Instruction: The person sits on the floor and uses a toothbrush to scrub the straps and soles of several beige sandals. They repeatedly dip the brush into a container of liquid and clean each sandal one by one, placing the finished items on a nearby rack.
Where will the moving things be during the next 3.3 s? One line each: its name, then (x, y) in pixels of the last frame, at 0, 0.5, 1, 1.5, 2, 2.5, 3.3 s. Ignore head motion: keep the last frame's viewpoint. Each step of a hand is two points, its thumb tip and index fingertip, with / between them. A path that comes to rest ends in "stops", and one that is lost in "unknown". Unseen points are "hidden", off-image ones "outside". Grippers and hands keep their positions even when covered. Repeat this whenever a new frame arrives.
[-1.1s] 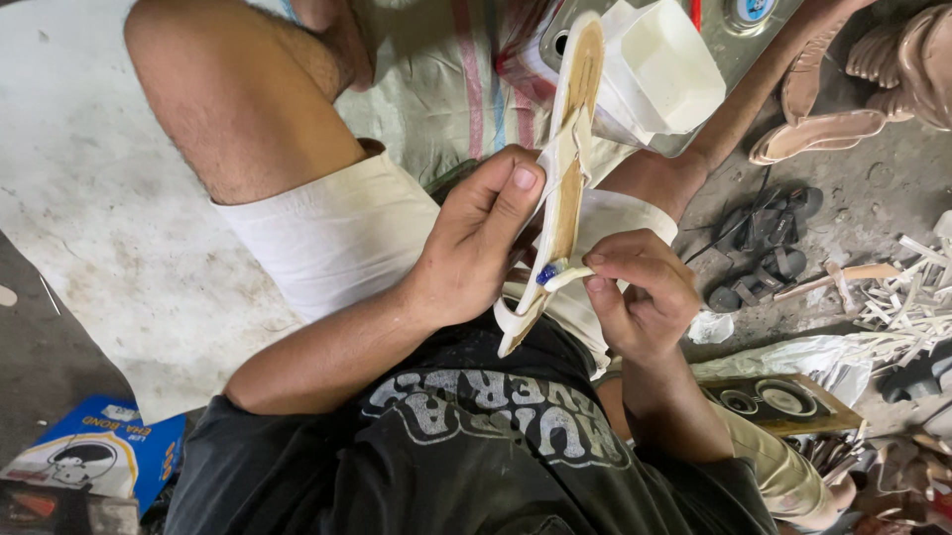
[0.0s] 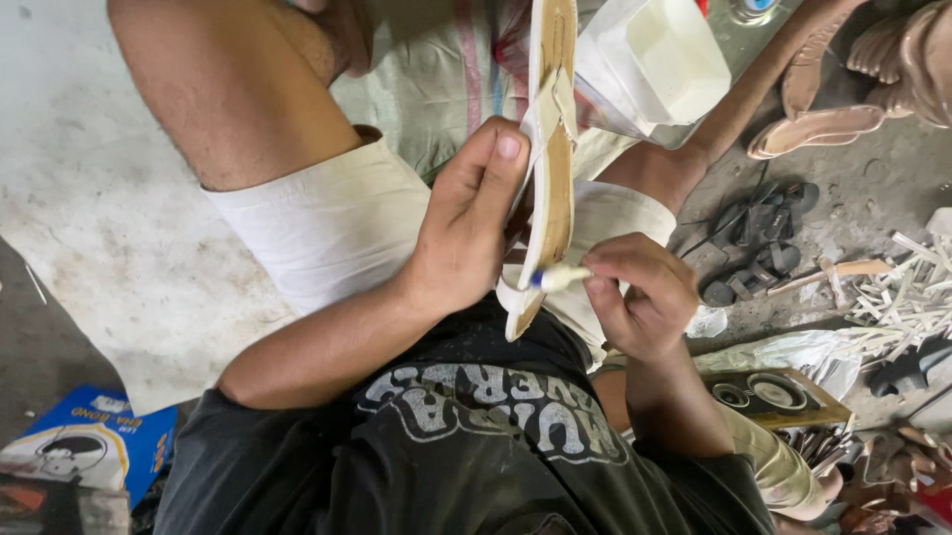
white and blue toothbrush: (580, 273) (657, 176) (723, 177) (721, 268) (604, 297) (626, 238) (661, 143)
beige sandal with white straps: (546, 163) (578, 148) (556, 165) (551, 181) (548, 194) (419, 67) (547, 107)
left hand: (512, 142)/(546, 173) (569, 187)/(562, 176) (537, 157)/(538, 176) (563, 168)/(545, 176) (557, 172)/(543, 186) (351, 25)/(422, 1) (478, 112)/(511, 55)
right hand: (589, 272)/(594, 257) (646, 195)/(635, 189) (648, 201)/(651, 198) (643, 240)/(636, 224) (574, 280)/(547, 254) (505, 143)/(513, 140) (626, 146)/(614, 124)

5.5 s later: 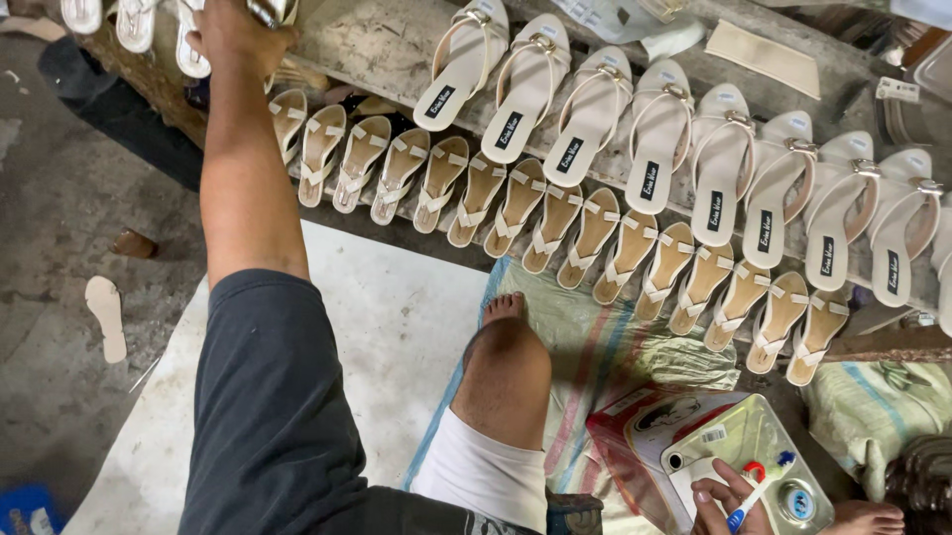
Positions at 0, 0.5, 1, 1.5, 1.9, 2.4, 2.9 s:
white and blue toothbrush: (759, 492) (646, 465) (670, 483) (699, 505) (727, 533) (691, 518) (776, 471)
beige sandal with white straps: hidden hidden hidden (709, 485) (698, 475) (689, 458) (672, 453)
left hand: (295, 34)/outside (460, 99)/(442, 23) (718, 489)/(722, 431) (715, 518)/(703, 470) (678, 449)/(687, 408) (689, 451)/(713, 396) (670, 472)/(667, 404)
right hand: (697, 488)/(720, 459) (623, 474)/(619, 461) (560, 434)/(558, 432) (675, 530)/(685, 489) outside/(738, 515) outside/(687, 491) (781, 489)/(780, 475)

